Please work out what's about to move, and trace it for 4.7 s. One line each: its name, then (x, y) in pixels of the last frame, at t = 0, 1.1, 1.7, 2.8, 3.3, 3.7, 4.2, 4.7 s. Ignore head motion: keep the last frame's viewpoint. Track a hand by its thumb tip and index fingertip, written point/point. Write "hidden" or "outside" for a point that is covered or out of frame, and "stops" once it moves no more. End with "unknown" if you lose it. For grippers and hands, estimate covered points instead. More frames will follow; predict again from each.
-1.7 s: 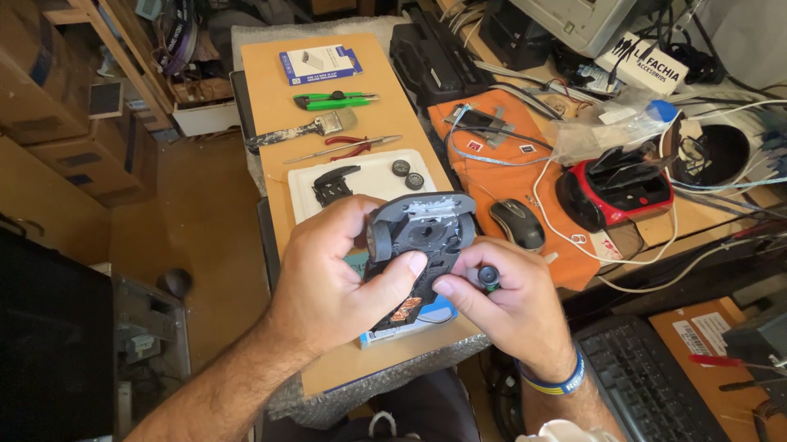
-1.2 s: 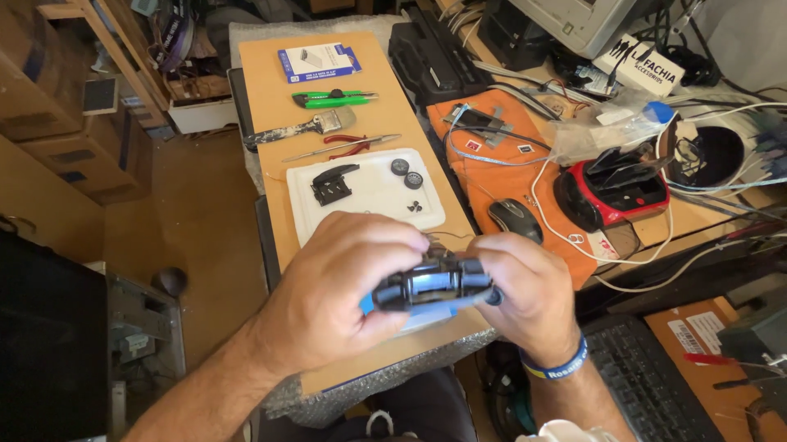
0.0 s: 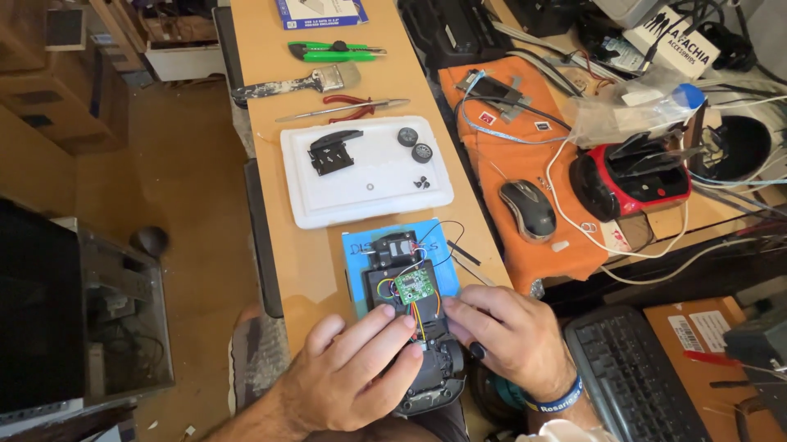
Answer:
green and black screwdriver: (475, 349) (488, 337) (486, 341) (497, 357) (493, 356) (493, 353) (499, 348) (491, 369)
left hand: (412, 360)/(416, 352) (341, 401)/(328, 350) (366, 397)/(360, 353) (372, 393)/(370, 349) (386, 410)/(373, 342) (395, 421)/(378, 341) (393, 419)/(376, 343) (393, 415)/(378, 355)
right hand: (454, 318)/(448, 300) (476, 338)/(451, 334) (471, 343)/(452, 342) (471, 358)/(457, 335) (468, 360)/(452, 344) (465, 364)/(454, 345) (478, 357)/(463, 330) (466, 404)/(456, 344)

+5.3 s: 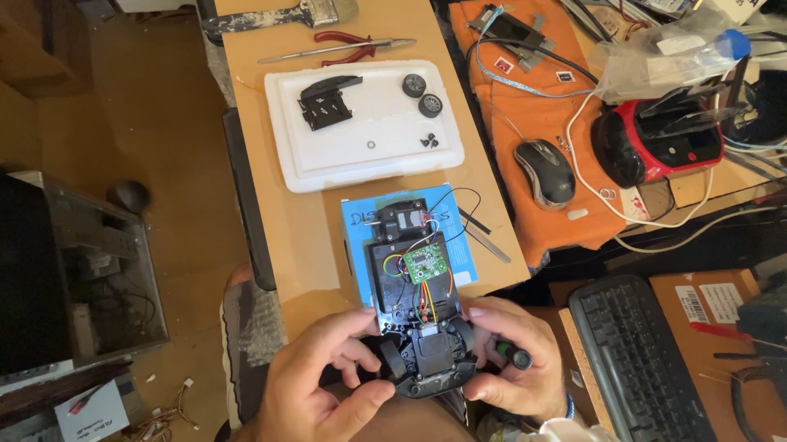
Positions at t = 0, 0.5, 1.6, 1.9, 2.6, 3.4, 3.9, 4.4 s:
black toy car chassis: (416, 297) (418, 297) (415, 296) (415, 295) (416, 297) (426, 302) (481, 224) (473, 188)
green and black screwdriver: (510, 352) (509, 357) (507, 357) (507, 356) (519, 351) (527, 348) (540, 364) (540, 363)
left hand: (388, 380)/(368, 314) (392, 365)/(379, 312) (390, 387)/(378, 335) (390, 387)/(381, 334) (381, 374)/(396, 363) (423, 375)/(449, 348) (497, 243)/(482, 194) (481, 138)/(470, 123)
right hand: (471, 393)/(472, 314) (464, 395)/(470, 324) (465, 396)/(474, 312) (463, 396)/(470, 317) (479, 390)/(478, 311) (491, 385)/(482, 313) (501, 390)/(484, 329) (503, 387)/(483, 332)

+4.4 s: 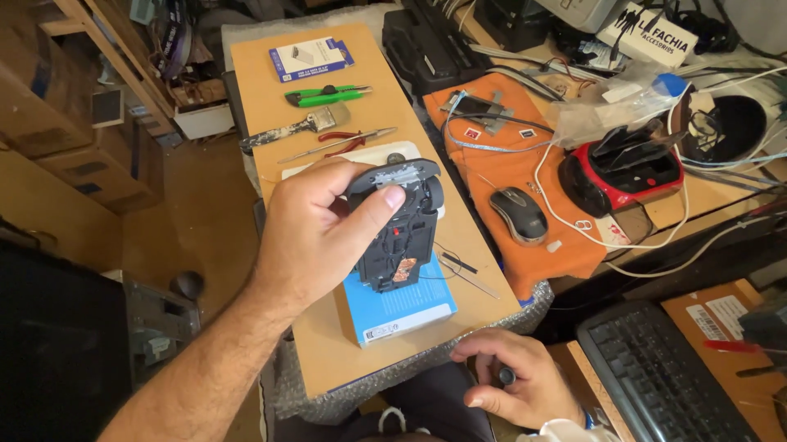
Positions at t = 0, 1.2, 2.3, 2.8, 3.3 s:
black toy car chassis: (398, 227) (399, 217) (419, 223) stops
green and black screwdriver: (505, 374) (493, 345) (487, 341) stops
left hand: (393, 193)/(391, 185) (390, 193)/(388, 167) (411, 197)/(408, 177) stops
right hand: (470, 396)/(457, 353) (464, 346)/(468, 316) (464, 342)/(472, 324) stops

